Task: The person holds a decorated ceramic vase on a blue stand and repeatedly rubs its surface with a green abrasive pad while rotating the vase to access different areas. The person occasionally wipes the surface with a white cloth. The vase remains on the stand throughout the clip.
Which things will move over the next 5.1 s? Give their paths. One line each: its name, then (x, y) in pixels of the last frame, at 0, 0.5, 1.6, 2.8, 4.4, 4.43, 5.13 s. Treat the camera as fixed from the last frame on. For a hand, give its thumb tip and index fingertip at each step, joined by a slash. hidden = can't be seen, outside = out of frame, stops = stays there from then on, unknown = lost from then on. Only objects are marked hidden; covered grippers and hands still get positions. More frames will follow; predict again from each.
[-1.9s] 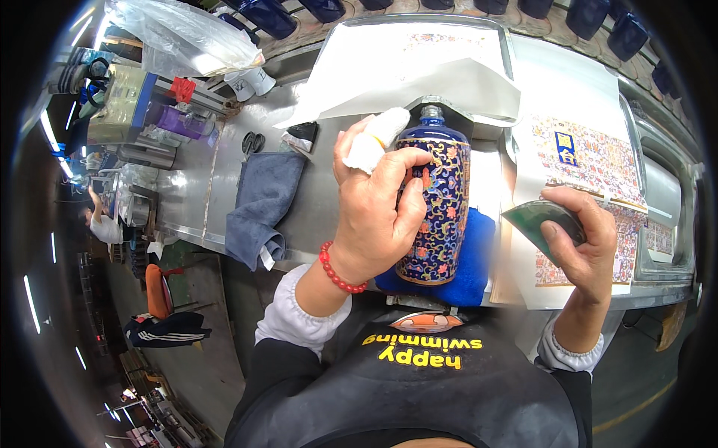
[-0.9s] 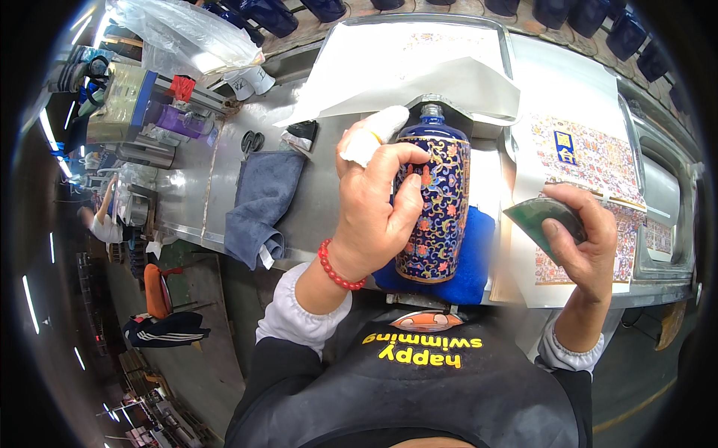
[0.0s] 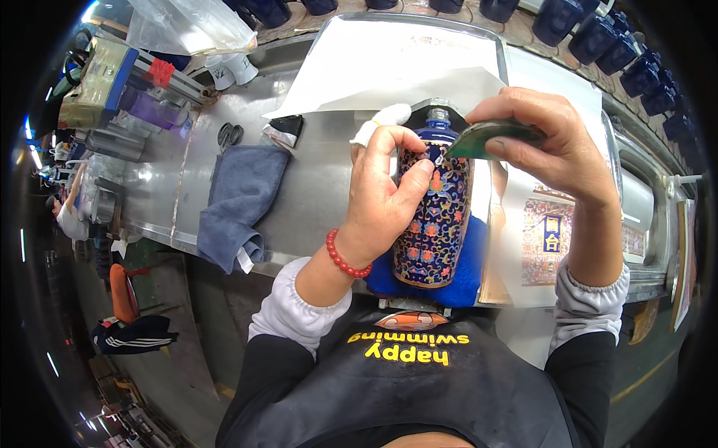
green scraper pad: (491, 140) (486, 146) (486, 145) (513, 175) (518, 190) (518, 190) (517, 185)
left hand: (425, 167)/(417, 153) (416, 175)/(417, 160) (415, 181)/(429, 159) (425, 183)/(434, 165) (423, 184)/(430, 168) (423, 184)/(430, 167) (417, 197)/(436, 168)
right hand: (488, 148)/(473, 119) (487, 156)/(469, 130) (487, 150)/(471, 122) (513, 176)/(508, 147) (521, 195)/(518, 166) (521, 195)/(518, 165) (518, 189)/(514, 157)

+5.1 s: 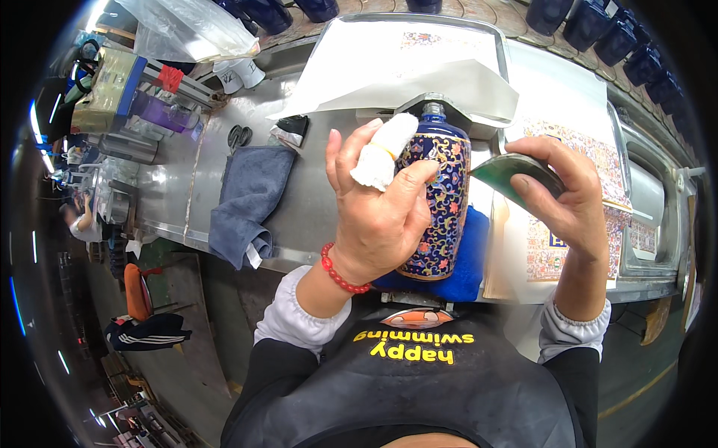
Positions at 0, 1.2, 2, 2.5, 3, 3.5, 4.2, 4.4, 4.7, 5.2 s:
green scraper pad: (514, 176) (487, 155) (451, 180) (451, 179) (459, 179) (492, 160) (491, 155) (496, 158) (505, 163) (500, 148)
left hand: (416, 191)/(432, 162) (412, 171)/(422, 153) (408, 184)/(426, 156) (411, 182)/(428, 155) (409, 184)/(429, 155) (409, 172)/(416, 156) (436, 168)/(416, 146) (435, 155)/(418, 144) (429, 154)/(422, 144) (430, 150)/(417, 135)
right hand: (515, 180)/(510, 147) (485, 140)/(472, 118) (475, 204)/(454, 185) (465, 214)/(451, 181) (476, 196)/(464, 169) (490, 145)/(482, 125) (491, 137)/(479, 120) (498, 140)/(486, 121) (508, 147)/(497, 127) (505, 164)/(490, 125)

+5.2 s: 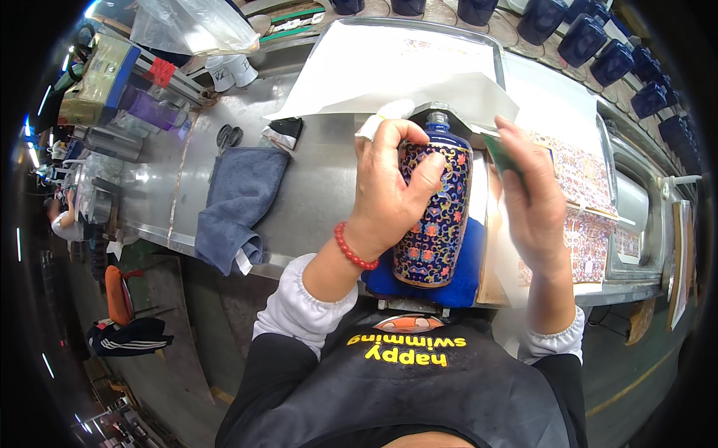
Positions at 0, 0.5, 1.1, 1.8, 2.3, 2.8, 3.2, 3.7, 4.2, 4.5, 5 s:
left hand: (432, 158)/(420, 143) (429, 146)/(417, 125) (421, 151)/(417, 131) (424, 153)/(419, 127) (427, 150)/(421, 128) (439, 156)/(425, 129) (420, 149)/(418, 127) (433, 239)/(418, 150) (437, 239)/(429, 163) (430, 253)/(428, 172) (435, 264)/(425, 176)
right hand: (505, 174)/(494, 137) (488, 181)/(456, 145) (477, 186)/(443, 151) (475, 190)/(440, 157) (493, 187)/(459, 152) (493, 188)/(457, 151) (489, 190)/(451, 152) (483, 194)/(446, 157) (484, 195)/(446, 159) (482, 206)/(444, 172) (480, 215)/(442, 183)

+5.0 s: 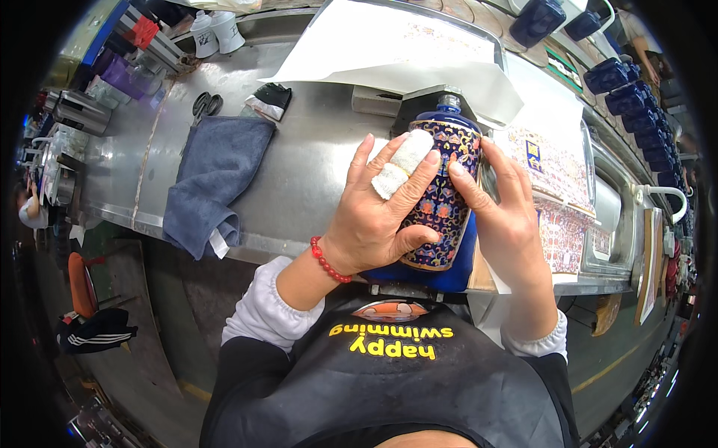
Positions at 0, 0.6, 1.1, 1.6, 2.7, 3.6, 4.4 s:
left hand: (442, 248)/(433, 157) (445, 248)/(436, 151) (440, 269)/(435, 158) (439, 278)/(429, 171) (441, 279)/(423, 166) (428, 293)/(427, 207) unknown
right hand: (479, 201)/(451, 166) (481, 195)/(453, 158) (480, 207)/(452, 169) (473, 221)/(447, 187) (472, 233)/(449, 187) (470, 254)/(444, 212) (458, 272)/(430, 244)

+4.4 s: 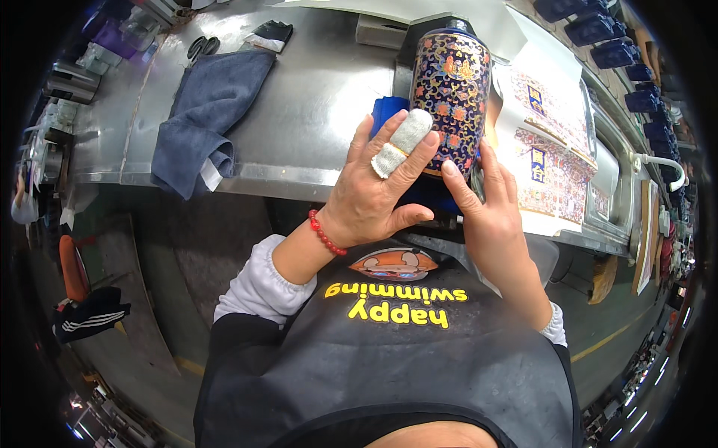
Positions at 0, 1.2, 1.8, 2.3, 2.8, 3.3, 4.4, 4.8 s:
green scraper pad: hidden hidden hidden hidden (497, 175) (486, 165) (488, 161) (509, 158)
right hand: (469, 200)/(441, 162) (471, 198)/(443, 169) (474, 197)/(448, 166) (481, 196)/(463, 155) (495, 187)/(501, 146) (488, 172)/(489, 150) (490, 158)/(491, 132) (511, 149)/(509, 130)

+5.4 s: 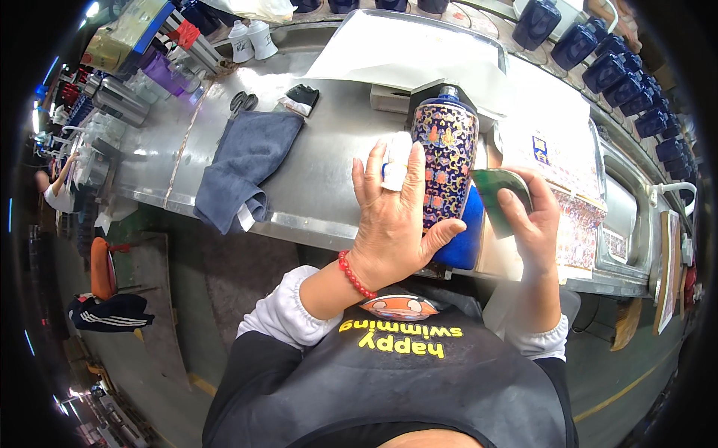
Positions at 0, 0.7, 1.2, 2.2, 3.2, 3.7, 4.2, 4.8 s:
green scraper pad: (501, 197) (499, 158) (502, 148) (494, 117) (497, 115) hidden hidden hidden
left hand: (466, 233)/(414, 147) (465, 216)/(427, 120) (459, 181)/(426, 98) (449, 175)/(435, 109) (439, 152)/(431, 111) (444, 157)/(436, 116) (445, 156)/(438, 113) (444, 163)/(435, 107)
right hand: (501, 191)/(501, 172) (498, 151)/(496, 131) (500, 139)/(497, 120) (508, 136)/(493, 96) (505, 130)/(495, 97) (487, 146)/(456, 110) (487, 147)/(455, 108) (496, 149)/(466, 111)

